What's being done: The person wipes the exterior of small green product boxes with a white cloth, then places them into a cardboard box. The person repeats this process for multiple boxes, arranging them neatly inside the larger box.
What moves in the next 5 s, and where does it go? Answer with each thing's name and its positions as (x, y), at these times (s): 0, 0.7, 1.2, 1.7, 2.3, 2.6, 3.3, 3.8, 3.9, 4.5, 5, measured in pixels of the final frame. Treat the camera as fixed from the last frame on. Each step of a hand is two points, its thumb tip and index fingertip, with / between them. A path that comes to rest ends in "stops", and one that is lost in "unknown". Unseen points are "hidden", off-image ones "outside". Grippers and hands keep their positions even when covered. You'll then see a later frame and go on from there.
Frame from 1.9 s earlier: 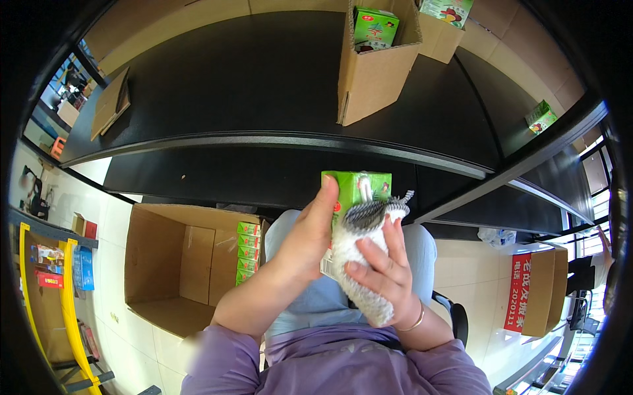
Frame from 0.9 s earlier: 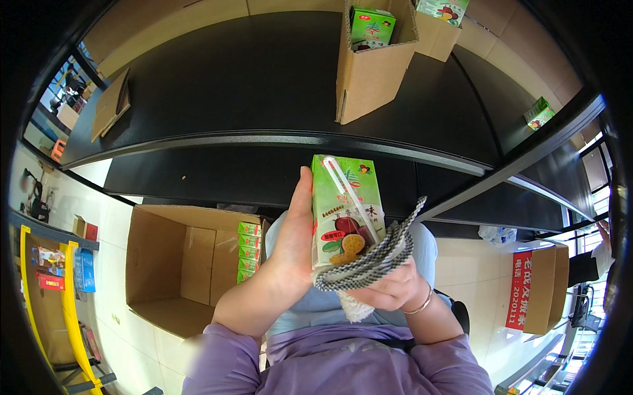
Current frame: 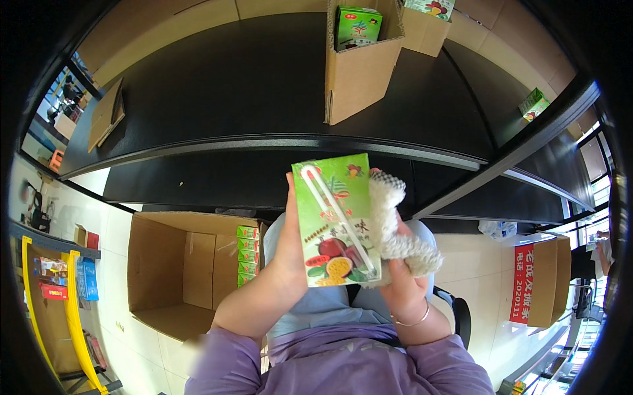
green juice carton: (336, 221) (324, 214) (350, 228) (367, 253) (355, 208) (360, 221) (373, 227) (371, 224) (371, 222) (372, 224) (375, 226)
white cloth: (396, 229) (401, 266) (395, 265) (390, 287) (372, 280) (374, 283) (389, 267) (389, 267) (389, 267) (416, 266) (403, 260)
left hand: (286, 181)/(351, 170) (266, 162)/(347, 157) (293, 233)/(359, 174) (328, 302)/(381, 209) (368, 257)/(328, 157) (375, 270)/(327, 181) (351, 257)/(355, 203) (346, 251)/(353, 207) (344, 250)/(354, 209) (345, 258)/(356, 222) (348, 264)/(355, 192)
right hand: (386, 259)/(382, 212) (405, 256)/(391, 235) (389, 267)/(394, 216) (381, 273)/(383, 223) (361, 272)/(382, 229) (346, 263)/(394, 216) (382, 248)/(394, 192) (376, 244)/(392, 192) (375, 245)/(393, 194) (378, 248)/(395, 206) (397, 245)/(394, 187)

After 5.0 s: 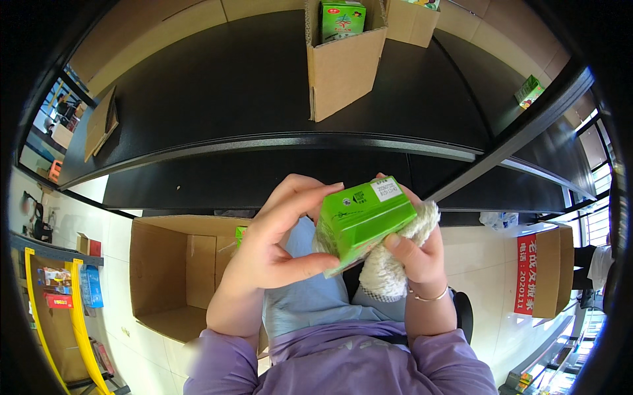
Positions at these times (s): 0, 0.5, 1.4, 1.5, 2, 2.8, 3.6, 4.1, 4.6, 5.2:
green juice carton: (364, 223) (371, 244) (373, 251) (373, 251) (371, 239) (391, 201) outside outside (368, 13) (367, 32)
white cloth: (396, 257) (409, 267) (411, 265) (411, 265) (404, 250) (433, 231) hidden outside (438, 26) (427, 50)
left hand: (337, 263)/(339, 189) (350, 262)/(347, 182) (357, 274)/(374, 257) (357, 275)/(373, 257) (355, 259)/(365, 237) (362, 230)/(369, 165) outside outside (336, 23)/outside (340, 39)/(356, 24)
right hand: (388, 241)/(383, 181) (396, 215)/(353, 195) (388, 225)/(352, 208) (388, 224)/(352, 207) (398, 216)/(370, 195) (415, 227)/(419, 171) outside (392, 8)/outside (402, 31)/(399, 1) (391, 46)/(401, 42)

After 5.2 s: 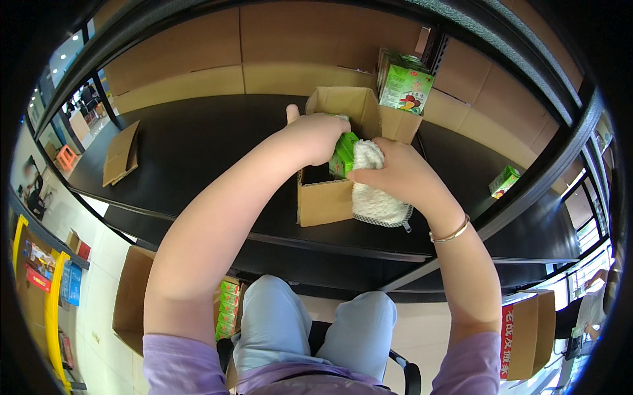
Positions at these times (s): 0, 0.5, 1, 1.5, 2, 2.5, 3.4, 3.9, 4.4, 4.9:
green juice carton: (344, 155) (346, 161) (359, 164) (356, 161) (360, 159) (358, 156) (358, 152) (358, 136) stops
white cloth: (376, 190) (371, 196) (410, 198) (404, 196) stops
left hand: (324, 155)/(341, 139) (326, 147)/(336, 146) (336, 133)/(338, 125) (339, 181)/(334, 152) (345, 173)/(340, 149) (348, 157)/(344, 136) (343, 158)/(342, 122) (360, 177)/(353, 127) (358, 171)/(352, 125) (350, 174)/(342, 140)
right hand: (356, 175)/(370, 165) (353, 167)/(372, 166) (395, 169)/(402, 143) (369, 173)/(365, 142) (365, 173)/(364, 142) (366, 160)/(366, 132) (363, 145)/(365, 136) (372, 133)/(371, 131) (376, 135)/(375, 134) (374, 138)/(369, 135)

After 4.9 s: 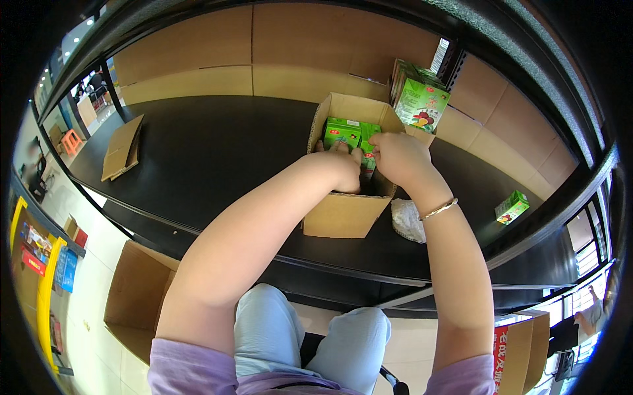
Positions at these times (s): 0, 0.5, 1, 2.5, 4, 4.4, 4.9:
left hand: (355, 190)/(350, 153) (359, 173)/(357, 152) (359, 158)/(363, 160) (359, 189)/(361, 158) (188, 345)/(186, 342) (207, 354)/(197, 347) (213, 352)/(211, 352)
right hand: (383, 155)/(378, 151) (376, 143)/(369, 132) (385, 139)/(378, 132) (390, 160)/(377, 155) (228, 300)/(238, 302) (216, 334)/(215, 326) (223, 360)/(226, 347)

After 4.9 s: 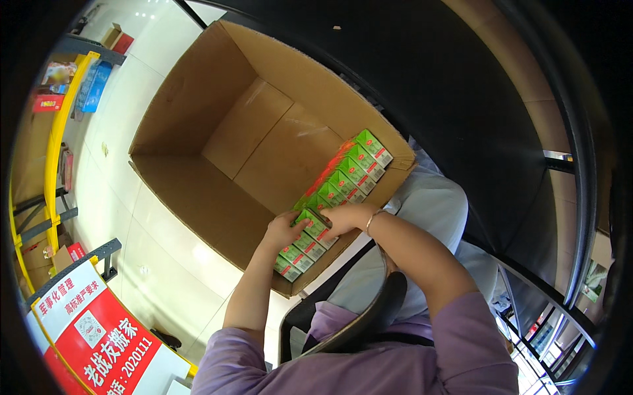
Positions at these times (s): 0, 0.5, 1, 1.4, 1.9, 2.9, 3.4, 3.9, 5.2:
white cloth: (596, 271) (596, 271) (596, 271) (596, 271) (596, 271) (596, 271) (597, 258) (586, 289) (560, 315)
green juice carton: (316, 226) (322, 220) (342, 199) (461, 248) (568, 301) (603, 274) (604, 281) stops
left hand: (308, 221)/(298, 215) (314, 209)/(302, 214) (333, 213)/(331, 186) (427, 263)/(442, 218) (540, 304)/(568, 263) (591, 259)/(609, 241) (575, 292)/(594, 283) (578, 289)/(598, 282) (576, 289)/(582, 286)
right hand: (326, 242)/(327, 217) (326, 234)/(329, 214) (356, 219)/(337, 184) (452, 263)/(459, 207) (539, 299)/(568, 281) (586, 274)/(601, 269) (587, 259)/(604, 268) (579, 296)/(586, 294) (564, 321)/(570, 312)

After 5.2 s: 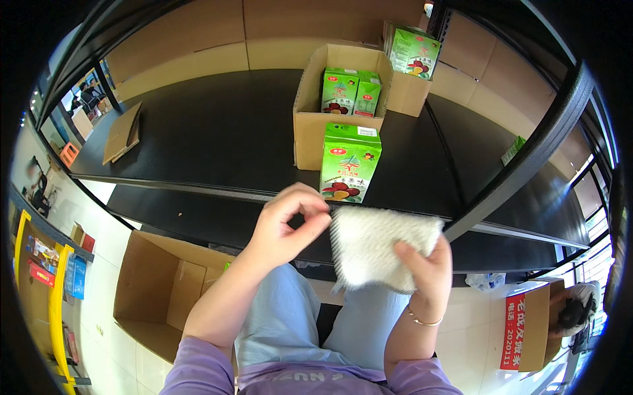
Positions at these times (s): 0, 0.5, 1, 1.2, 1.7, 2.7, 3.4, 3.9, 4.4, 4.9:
white cloth: (384, 249) (387, 173) (386, 203) (385, 240) (349, 273) (336, 271) (315, 245) (305, 286) (324, 263) (348, 247)
green juice carton: (349, 163) (351, 162) (358, 192) (355, 232) (313, 293) (305, 287) (285, 258) (286, 241) (287, 258) (302, 271)
left hand: (326, 220)/(322, 211) (336, 181)/(320, 155) (342, 221)/(328, 183) (340, 259)/(326, 216) (328, 316)/(305, 255) (323, 308)/(310, 232) (260, 241)/(305, 225) (233, 221)/(302, 219) (245, 242)/(307, 225) (281, 261)/(313, 236)
right hand: (397, 245)/(402, 229) (365, 185)/(384, 179) (361, 220)/(395, 196) (357, 254)/(397, 231) (322, 297)/(333, 265) (320, 292)/(326, 288) (299, 280)/(288, 253) (300, 321)/(288, 306) (313, 292)/(304, 276) (325, 275)/(327, 251)

